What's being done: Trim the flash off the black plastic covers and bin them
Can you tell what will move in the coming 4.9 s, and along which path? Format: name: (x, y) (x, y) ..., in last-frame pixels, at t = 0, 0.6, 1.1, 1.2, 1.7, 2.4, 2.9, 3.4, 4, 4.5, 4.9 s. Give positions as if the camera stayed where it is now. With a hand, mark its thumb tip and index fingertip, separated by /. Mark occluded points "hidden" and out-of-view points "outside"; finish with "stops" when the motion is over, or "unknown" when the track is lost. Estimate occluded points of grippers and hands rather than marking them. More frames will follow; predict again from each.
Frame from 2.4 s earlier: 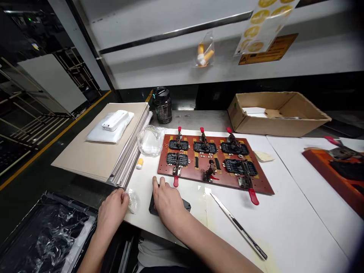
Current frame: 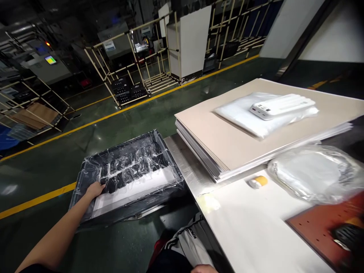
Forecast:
black plastic cover: outside outside outside outside outside (233, 257) (251, 264) outside (157, 175) hidden hidden
small clear plastic bag: hidden (310, 173) (309, 182) (287, 206) (247, 255) (244, 248) (276, 256) outside (160, 176) hidden hidden

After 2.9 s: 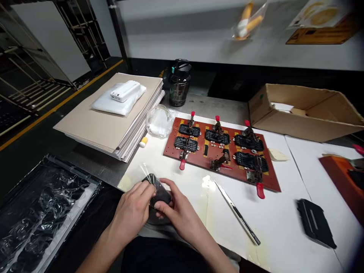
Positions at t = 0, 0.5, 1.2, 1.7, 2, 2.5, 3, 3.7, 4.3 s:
black plastic cover: (158, 192) (154, 204) (73, 199) hidden hidden hidden hidden hidden hidden
black plastic cover: (316, 223) (316, 223) (318, 218) (320, 215) (348, 225) (277, 180) (221, 151) stops
small clear plastic bag: (149, 179) (158, 204) (72, 199) hidden hidden hidden hidden hidden hidden
red-handled toggle clamp: (220, 162) (220, 162) (220, 162) (220, 162) (220, 162) (220, 162) (220, 162) (222, 171) (218, 170)
left hand: (147, 195)/(154, 201) (155, 199)/(156, 208) (76, 197)/(65, 203) unknown
right hand: (159, 201)/(161, 180) (160, 204)/(156, 191) (151, 199)/(150, 204) (307, 207)/(318, 209) (357, 221)/(331, 217) (307, 177)/(296, 177) (231, 144)/(230, 146) (221, 180)/(226, 195) (220, 175)/(227, 190)

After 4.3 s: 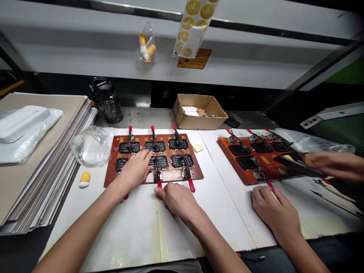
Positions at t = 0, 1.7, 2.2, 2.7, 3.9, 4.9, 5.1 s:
black plastic cover: (123, 164) (116, 217) (123, 235) (132, 259) (140, 237) (143, 229) (142, 235)
utility knife: (177, 211) (177, 211) (177, 211) (175, 207) (142, 253) (170, 222) (169, 224)
right hand: (158, 187)/(167, 198) (114, 237)/(126, 223) (241, 99)/(239, 118) (178, 218)/(181, 213) (141, 258)/outside (155, 221)/(156, 222) (155, 229)/(156, 232)

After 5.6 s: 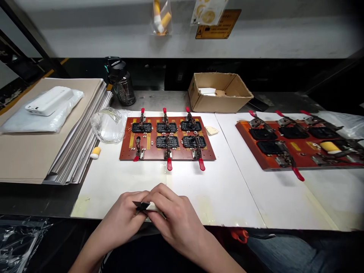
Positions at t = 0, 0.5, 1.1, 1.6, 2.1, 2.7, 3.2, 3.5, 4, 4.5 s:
black plastic cover: (141, 206) (146, 193) (142, 194) (151, 197) (142, 195) (140, 195) stops
utility knife: (150, 206) (144, 205) (148, 199) (167, 187) (194, 186) (200, 180) (204, 184) stops
yellow and white sponge dauber: (96, 152) (96, 152) (96, 152) (96, 152) (96, 152) (101, 153) (151, 191) (142, 202) (143, 198) (151, 181)
left hand: (148, 210)/(160, 209) (152, 192)/(160, 183) (148, 192)/(156, 183) (148, 195)/(162, 182) (127, 199)/(152, 182) (107, 157)/(102, 153) (140, 210)/(139, 181) (141, 207)/(139, 177) stops
right hand: (152, 209)/(143, 202) (144, 206)/(144, 220) (149, 200)/(153, 219) (159, 187)/(164, 206) (192, 189)/(188, 185) (196, 191)/(194, 183) (151, 198)/(151, 192) (142, 206)/(140, 200) (147, 202)/(143, 193) (151, 181)/(150, 178)

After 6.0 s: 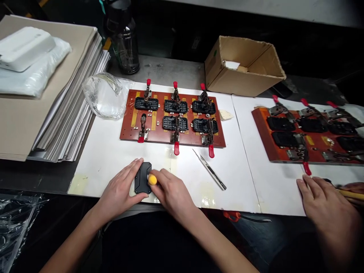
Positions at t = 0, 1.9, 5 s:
black plastic cover: (143, 178) (126, 231) (145, 167)
yellow and white sponge dauber: (152, 179) (105, 134) (105, 134)
orange air blow gun: (232, 217) outside hidden
left hand: (145, 191)/(143, 160) (127, 240)/(129, 220) (116, 95)/(112, 95)
right hand: (152, 185)/(150, 178) (249, 244)/(238, 228) unknown

